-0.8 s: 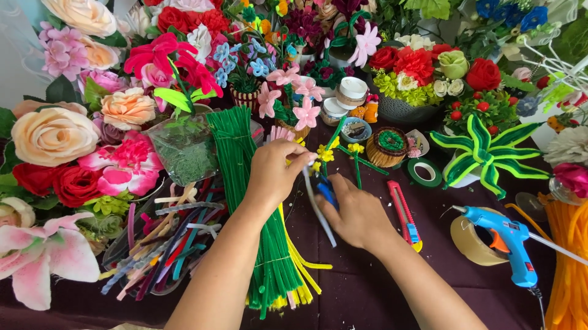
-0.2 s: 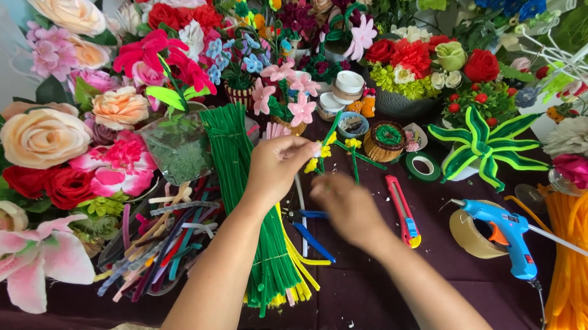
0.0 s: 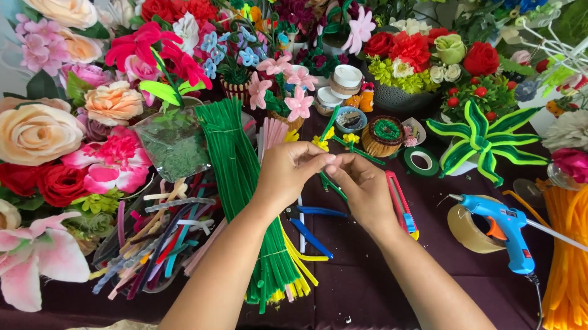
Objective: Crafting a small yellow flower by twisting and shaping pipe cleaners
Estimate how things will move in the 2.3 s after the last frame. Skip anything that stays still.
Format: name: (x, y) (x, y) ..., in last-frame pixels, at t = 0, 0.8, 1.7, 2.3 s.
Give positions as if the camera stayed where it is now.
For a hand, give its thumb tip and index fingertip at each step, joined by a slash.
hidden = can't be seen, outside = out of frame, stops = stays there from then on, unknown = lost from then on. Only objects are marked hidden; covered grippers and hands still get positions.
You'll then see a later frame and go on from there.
small yellow pipe-cleaner flower with green stem: hidden hidden (350, 174) (340, 167)
left hand: (333, 155)/(334, 151) (319, 149)/(321, 141) (344, 170)/(346, 174) (331, 158)/(333, 162)
right hand: (325, 167)/(326, 163) (330, 185)/(331, 182) (340, 166)/(331, 164) (348, 162)/(345, 159)

